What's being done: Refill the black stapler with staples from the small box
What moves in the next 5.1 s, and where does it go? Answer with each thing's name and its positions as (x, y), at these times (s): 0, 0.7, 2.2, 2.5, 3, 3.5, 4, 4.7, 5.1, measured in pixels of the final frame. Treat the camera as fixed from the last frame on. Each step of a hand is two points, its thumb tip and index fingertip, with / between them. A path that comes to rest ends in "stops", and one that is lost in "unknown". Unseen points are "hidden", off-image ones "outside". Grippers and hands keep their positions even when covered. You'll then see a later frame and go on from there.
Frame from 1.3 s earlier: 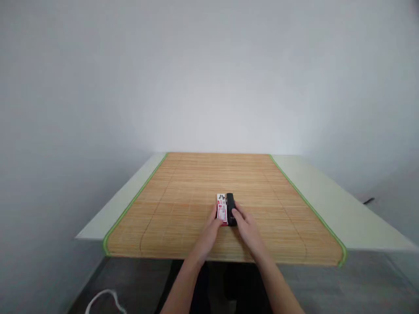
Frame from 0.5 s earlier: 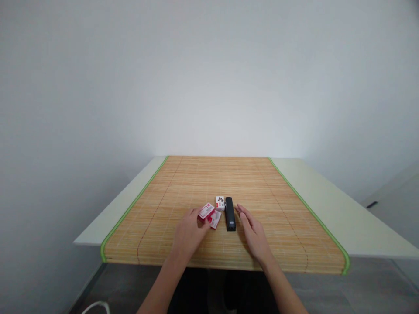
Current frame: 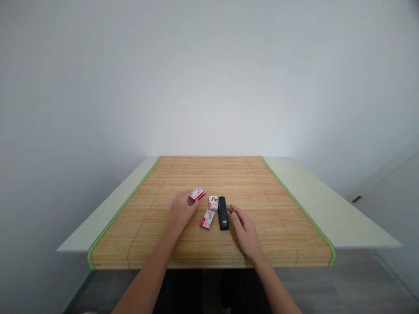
black stapler: (223, 213) (223, 214) (219, 208) (218, 204) (214, 204) (219, 204) (229, 205) stops
red and white sliding staple box: (208, 219) (209, 221) (220, 230) stops
left hand: (196, 201)/(196, 193) (210, 208)/(210, 196) (215, 225)/(217, 215) (206, 212)/(205, 199) (207, 211)/(206, 196) (207, 212)/(206, 196) (207, 211)/(206, 196) (215, 241)/(211, 222) (215, 237)/(214, 226)
right hand: (234, 214)/(229, 206) (227, 219)/(229, 207) (226, 212)/(223, 204) (224, 208)/(220, 200) (208, 208)/(206, 201) (230, 194)/(228, 188) (255, 205)/(252, 198) (231, 236)/(232, 232) (229, 236)/(229, 233)

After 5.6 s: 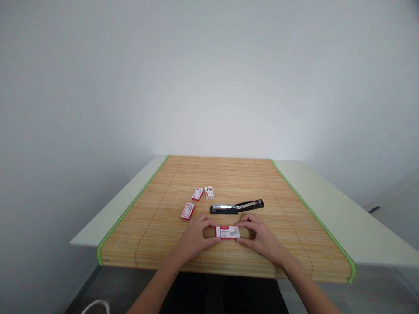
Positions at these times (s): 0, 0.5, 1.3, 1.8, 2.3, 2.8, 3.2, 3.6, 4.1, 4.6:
red and white sliding staple box: (228, 232) (229, 233) (230, 233) (230, 233) (230, 233) (230, 233) (216, 230) (222, 228) (227, 230) (234, 230)
strip of metal staples: hidden hidden (218, 207) (218, 205) (217, 205) hidden hidden hidden (225, 229) (225, 231)
left hand: (221, 241)/(218, 229) (212, 240)/(211, 229) (212, 215)/(215, 208) (212, 215)/(216, 209) (212, 215)/(216, 210) (211, 214)/(216, 209) (212, 215)/(216, 209) (212, 225)/(218, 217) (217, 236)/(218, 227) (218, 238)/(217, 229)
right hand: (238, 240)/(236, 230) (243, 240)/(240, 229) (225, 209)/(223, 209) (222, 202)/(223, 210) (222, 200)/(224, 207) (221, 229)/(223, 234) (217, 233)/(220, 235) (220, 230)/(223, 233) (226, 234)/(225, 231) (244, 237)/(241, 228)

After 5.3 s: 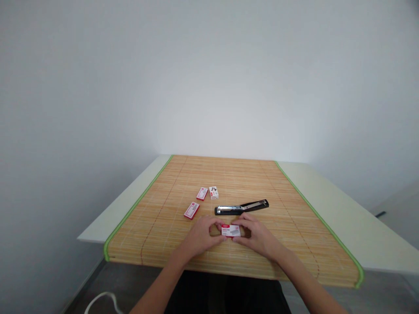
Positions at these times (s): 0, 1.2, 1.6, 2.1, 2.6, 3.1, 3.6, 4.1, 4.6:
black stapler: (242, 208) (241, 207) (230, 208) stops
red and white sliding staple box: (230, 230) (230, 230) (230, 230) (230, 230) (230, 230) (230, 230) (230, 230) (236, 230) (189, 209)
small white patterned box: (213, 192) (213, 192) (213, 192) (213, 192) (213, 192) (208, 191) (173, 188) stops
left hand: (226, 238)/(225, 227) (221, 216)/(220, 209) (221, 216)/(220, 209) (222, 216)/(219, 214) (210, 203)/(214, 197) (209, 199)/(213, 190) (175, 192)/(175, 185) (236, 241)/(243, 232) (191, 213)/(195, 207)
right hand: (235, 238)/(232, 229) (264, 207)/(259, 198) (232, 205)/(229, 197) (236, 213)/(233, 201) (242, 214)/(238, 205) stops

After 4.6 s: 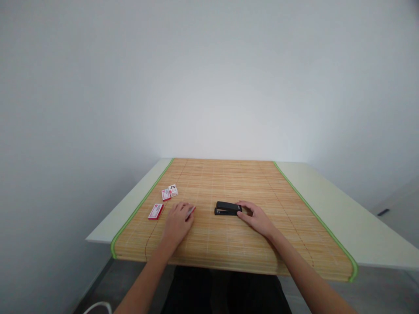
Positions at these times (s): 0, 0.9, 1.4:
black stapler: (228, 208) (223, 210) (194, 203)
red and white sliding staple box: (190, 210) (180, 206) (180, 206)
left hand: (192, 214)/(196, 208) (169, 195)/(170, 189) (175, 193)/(177, 188)
right hand: (241, 213)/(237, 205) (226, 227)/(230, 222) (192, 218)/(197, 215)

